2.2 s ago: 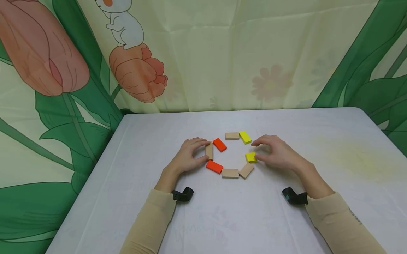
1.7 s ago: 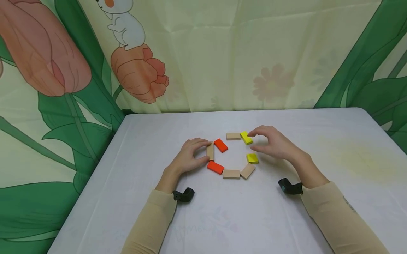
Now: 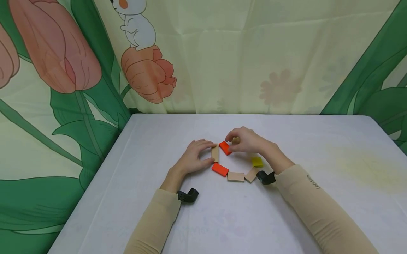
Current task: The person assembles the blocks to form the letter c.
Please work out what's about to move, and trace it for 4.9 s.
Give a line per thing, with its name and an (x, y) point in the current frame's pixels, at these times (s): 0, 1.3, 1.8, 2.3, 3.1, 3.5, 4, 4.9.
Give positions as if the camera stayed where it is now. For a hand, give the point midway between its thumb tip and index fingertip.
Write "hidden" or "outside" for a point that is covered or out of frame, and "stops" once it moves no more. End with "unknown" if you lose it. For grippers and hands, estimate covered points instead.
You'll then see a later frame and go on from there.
red rectangular block: (225, 148) (225, 143) (225, 142) (225, 141) (223, 137) (222, 137) stops
right hand: (229, 147) (228, 145) (227, 143) (227, 141) (226, 137) stops

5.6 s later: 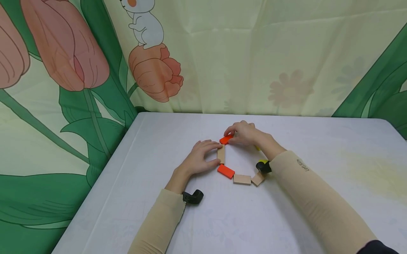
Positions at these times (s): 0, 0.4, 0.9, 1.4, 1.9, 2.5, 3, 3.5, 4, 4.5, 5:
right hand: (229, 140) (229, 140) (229, 140) (230, 135) (236, 132) (244, 134) (247, 138) (248, 140) (247, 138) stops

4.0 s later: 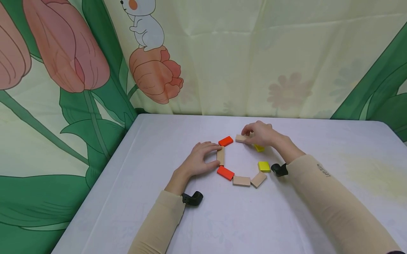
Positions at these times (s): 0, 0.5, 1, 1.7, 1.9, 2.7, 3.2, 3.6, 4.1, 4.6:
right hand: (246, 139) (245, 137) (243, 138) (243, 139) (242, 139) (243, 136) (247, 134) (252, 134) (258, 137) (261, 142)

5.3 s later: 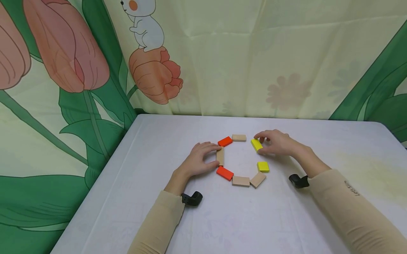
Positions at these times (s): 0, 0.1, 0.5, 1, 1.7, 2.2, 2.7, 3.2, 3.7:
right hand: (259, 146) (258, 146) (257, 146) (256, 145) (255, 144) (255, 144) (257, 143) (260, 140) (265, 137)

